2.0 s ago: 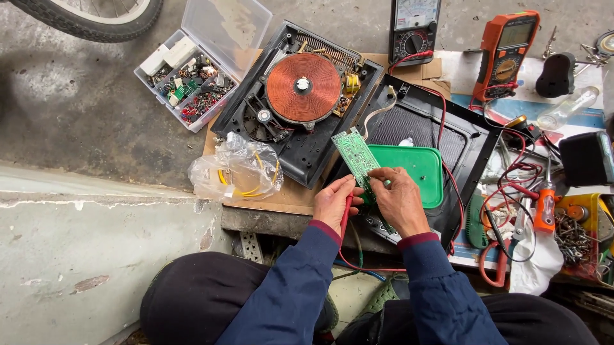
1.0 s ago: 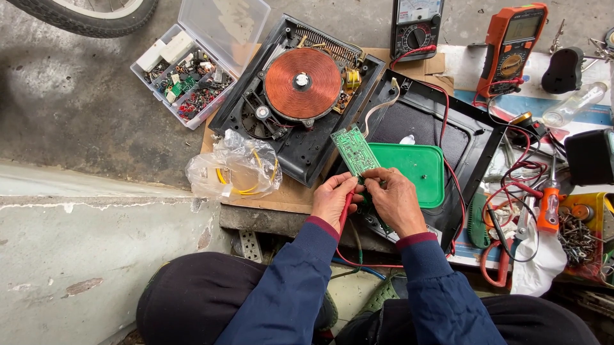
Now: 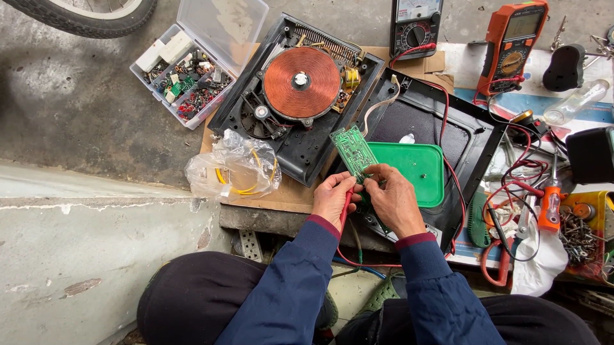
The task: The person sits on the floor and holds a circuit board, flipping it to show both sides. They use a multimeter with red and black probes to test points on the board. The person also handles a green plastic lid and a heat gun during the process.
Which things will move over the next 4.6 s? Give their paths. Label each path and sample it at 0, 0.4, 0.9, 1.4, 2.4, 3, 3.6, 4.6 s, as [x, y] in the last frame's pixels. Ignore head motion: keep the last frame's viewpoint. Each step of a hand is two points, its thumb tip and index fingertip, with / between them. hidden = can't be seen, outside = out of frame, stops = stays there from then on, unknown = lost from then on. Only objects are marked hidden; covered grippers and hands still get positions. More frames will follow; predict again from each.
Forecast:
left hand: [352, 179]/[349, 175] [352, 180]/[349, 176] [351, 180]/[350, 176] [352, 181]/[350, 178] [353, 179]/[349, 177] [355, 181]/[355, 178] [357, 183]/[357, 180] [359, 182]/[362, 184]
right hand: [369, 184]/[365, 173] [368, 183]/[374, 164] [367, 184]/[372, 167] [366, 184]/[371, 167] [367, 184]/[372, 168] [372, 183]/[374, 170] [377, 187]/[378, 172] [378, 185]/[380, 171]

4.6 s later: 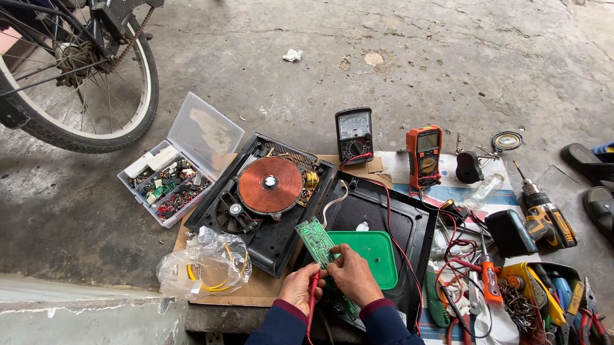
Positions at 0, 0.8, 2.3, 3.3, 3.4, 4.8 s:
green circuit board: [322, 252] [320, 253] [339, 272] [327, 270] [328, 271] [334, 269]
red multimeter probe: [313, 291] [310, 291] [309, 315] [316, 336] [317, 339] [304, 318]
left hand: [316, 265]/[320, 268] [316, 267]/[315, 268] [322, 286]/[320, 285] [326, 285]/[321, 285] [327, 286]/[322, 287] [304, 291]/[313, 282]
right hand: [332, 267]/[333, 253] [326, 270]/[332, 255] [353, 314]/[385, 294] [342, 324]/[365, 291] [340, 324]/[364, 290] [369, 309]/[373, 293]

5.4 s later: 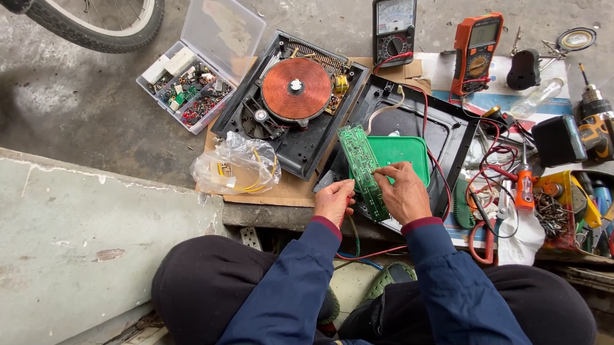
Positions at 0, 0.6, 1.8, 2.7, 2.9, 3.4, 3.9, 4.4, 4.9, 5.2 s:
green circuit board: [364, 172] [361, 164] [360, 164] [359, 161] [365, 167] [364, 167] [365, 166] [362, 166] [355, 172] [355, 171]
right hand: [378, 178]/[375, 174] [373, 181]/[371, 180] [372, 180]/[370, 181] [371, 181]/[371, 181] [375, 187]/[376, 189] [374, 188]/[375, 191] [375, 186]/[375, 190] [374, 187]/[373, 189] [368, 190]/[367, 193] [368, 189]/[367, 190]

